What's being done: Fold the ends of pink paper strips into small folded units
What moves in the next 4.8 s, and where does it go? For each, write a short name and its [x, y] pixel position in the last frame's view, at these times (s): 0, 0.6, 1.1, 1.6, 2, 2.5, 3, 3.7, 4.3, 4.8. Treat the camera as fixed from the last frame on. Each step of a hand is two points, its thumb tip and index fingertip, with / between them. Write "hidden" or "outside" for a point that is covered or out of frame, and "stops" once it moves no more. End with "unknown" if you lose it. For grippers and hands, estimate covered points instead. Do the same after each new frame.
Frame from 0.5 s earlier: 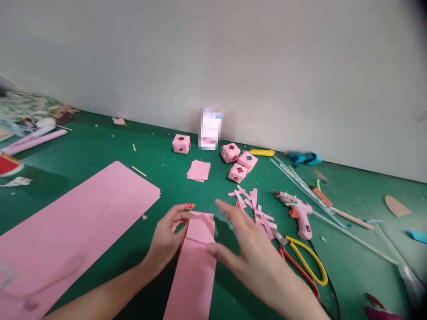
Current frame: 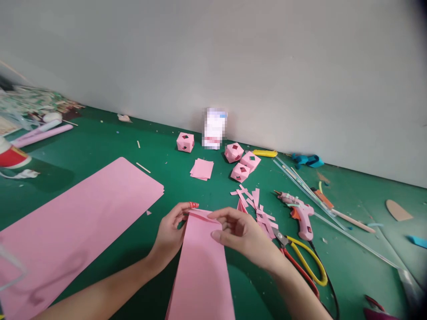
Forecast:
folded pink paper strip: [206, 260] [217, 246] [207, 242] [200, 243] [200, 234] [201, 231] [201, 231] [200, 236] [198, 242] [197, 242]
left hand: [199, 220]/[196, 208] [196, 225]/[210, 211] [192, 221]/[213, 216] [202, 223]/[203, 229] [202, 223]/[200, 207] [199, 219]/[195, 208] [200, 219]/[198, 207] [201, 220]/[192, 195] [198, 214]/[192, 199] [198, 214]/[194, 202]
right hand: [212, 234]/[209, 219] [213, 228]/[209, 215] [214, 215]/[212, 213] [212, 216]/[211, 221] [220, 210]/[218, 215] [220, 211]/[220, 214] [221, 210]/[222, 214] [218, 214]/[218, 218] [216, 216]/[215, 221] [215, 218]/[214, 221]

